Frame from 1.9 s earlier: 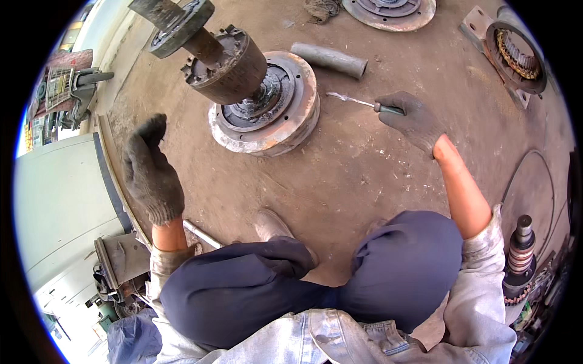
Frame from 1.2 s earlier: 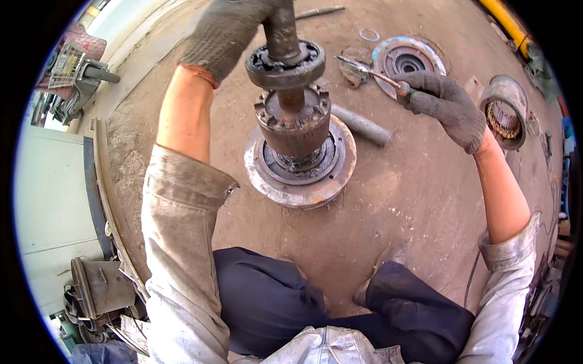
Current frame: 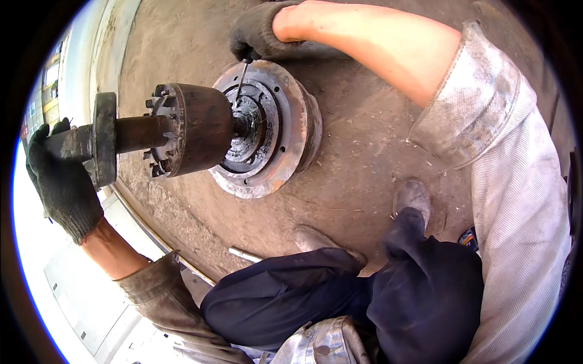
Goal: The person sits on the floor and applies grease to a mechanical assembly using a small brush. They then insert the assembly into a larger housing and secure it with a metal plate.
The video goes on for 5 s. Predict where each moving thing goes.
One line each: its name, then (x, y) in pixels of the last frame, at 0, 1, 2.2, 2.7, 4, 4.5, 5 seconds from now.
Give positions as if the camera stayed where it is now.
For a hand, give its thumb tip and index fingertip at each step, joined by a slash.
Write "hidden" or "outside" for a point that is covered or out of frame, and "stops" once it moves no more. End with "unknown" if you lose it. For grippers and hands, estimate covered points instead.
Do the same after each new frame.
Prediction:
green-handled screwdriver: (246, 66) (53, 224) (82, 227) (64, 198) (86, 218) (74, 177) (123, 143)
rotor shaft assembly with bearing and end plate: (196, 129) (140, 205) (157, 206) (163, 200) (161, 203) (165, 204) (169, 201)
left hand: (66, 145)/(52, 124) (36, 248)/(35, 225) (46, 259)/(41, 236) (57, 245)/(43, 231) (44, 256)/(45, 228) (46, 260)/(41, 231) (44, 251)/(50, 239)
right hand: (258, 60)/(245, 62) (52, 219)/(37, 230) (78, 238)/(75, 216) (52, 216)/(59, 187) (65, 225)/(83, 207) (56, 191)/(74, 168) (121, 174)/(125, 115)

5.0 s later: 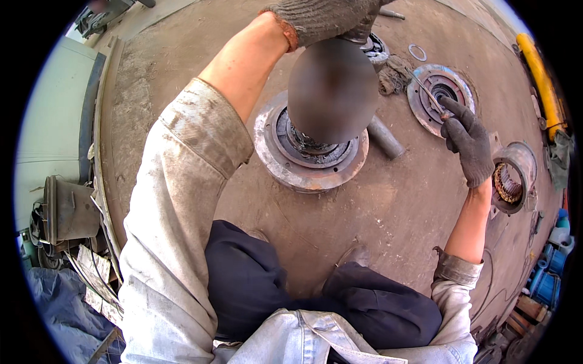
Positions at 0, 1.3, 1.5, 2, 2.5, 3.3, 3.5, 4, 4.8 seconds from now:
green-handled screwdriver: (440, 110) (419, 310) (415, 312) hidden hidden hidden hidden hidden hidden
rotor shaft assembly with bearing and end plate: (324, 109) (386, 121) (392, 123) (399, 115) (411, 112) (423, 114) (404, 109) (339, 98) (314, 105)
right hand: (446, 120)/(441, 105) (413, 314)/(416, 315) (405, 318)/(407, 321) (413, 282)/(414, 278) (367, 218)/(364, 213) (417, 99)/(397, 79) (387, 163)/(388, 135) (399, 71)/(366, 61) (367, 99)/(348, 88)

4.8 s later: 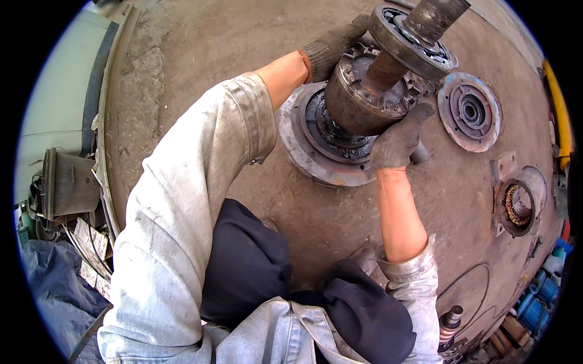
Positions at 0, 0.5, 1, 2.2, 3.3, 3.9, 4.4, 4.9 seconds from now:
rotor shaft assembly with bearing and end plate: (369, 96) (361, 97) (366, 92) (383, 92) (492, 80) hidden outside outside
left hand: (369, 34)/(377, 40) (339, 31)/(351, 49) (361, 50)/(375, 43) (371, 50)/(382, 44) unknown
right hand: (430, 104)/(406, 85) (385, 153)/(385, 122) (312, 168)/(339, 162) (288, 142)/(307, 135) (407, 182)/(408, 188) (505, 139)/(493, 145) (507, 69)/(486, 17) (481, 49)/(470, 46)

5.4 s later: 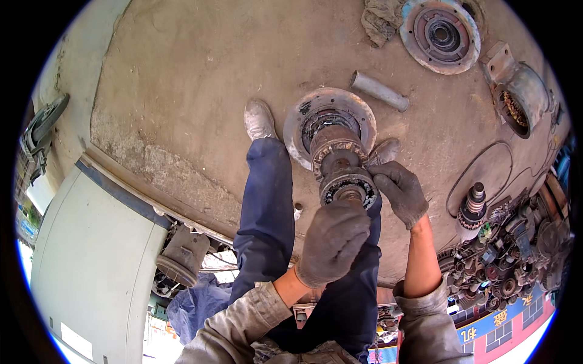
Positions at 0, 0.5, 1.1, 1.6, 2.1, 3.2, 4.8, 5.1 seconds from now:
rotor shaft assembly with bearing and end plate: (338, 153) (341, 152) (349, 146) (349, 143) (340, 148) (330, 134) (396, 128) (404, 128)
left hand: (359, 229)/(362, 214) (326, 202)/(326, 191) (331, 198)/(329, 189) (330, 194)/(327, 186) (344, 204)/(331, 189) (391, 231)/(388, 214) (444, 158)/(445, 151) (452, 151)/(447, 146)
right hand: (379, 178)/(372, 167) (379, 183)/(373, 172) (387, 182)/(381, 171) (390, 179)/(383, 171) (304, 112)/(297, 107) (330, 107)/(324, 103) (395, 139)/(386, 145) (391, 147)/(380, 148)

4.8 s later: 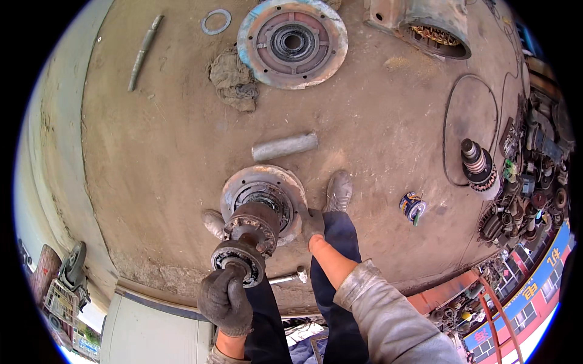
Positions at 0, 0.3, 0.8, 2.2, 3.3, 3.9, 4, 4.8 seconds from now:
rotor shaft assembly with bearing and end plate: (253, 226) (253, 223) (260, 222) (298, 206) (289, 193) (292, 190) (291, 189) (282, 190)
motor housing with copper windings: (430, 23) (430, 23) (430, 23) (433, 10) (437, 47) (432, 72) (431, 81) (433, 68)
left hand: (232, 277)/(230, 271) (230, 271)/(230, 265) (244, 262)/(243, 255) (268, 233)/(255, 235) (249, 217)/(241, 218) (251, 219)/(241, 221) (250, 215)/(241, 217) (242, 220)/(232, 220)
right hand: (300, 206)/(300, 213) (296, 219)/(294, 220) (310, 212)/(306, 214) unknown

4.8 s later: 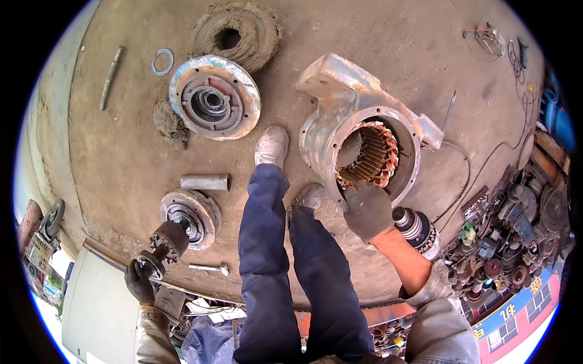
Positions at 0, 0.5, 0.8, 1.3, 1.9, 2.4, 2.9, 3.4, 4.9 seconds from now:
rotor shaft assembly with bearing and end plate: (169, 239) (165, 240) (163, 234) (170, 243) (176, 244) (174, 243) (168, 244) (168, 247) (159, 258)
motor housing with copper windings: (364, 138) (388, 80) (387, 65) (382, 85) stops
left hand: (135, 264)/(134, 261) (131, 265)/(130, 263) (132, 259)/(132, 257) (134, 263)/(134, 259) (139, 270)/(135, 264) (137, 267)/(135, 262) (135, 270)/(132, 263) (136, 269)/(132, 264) (131, 285)/(132, 281)
right hand: (346, 204)/(352, 199) (426, 55)/(434, 49) (411, 17)/(424, 26) (406, 42)/(419, 31) (325, 128)/(325, 113) (386, 167)/(387, 160) (367, 151)/(369, 135) (352, 174)/(355, 150) (198, 256)/(203, 251)

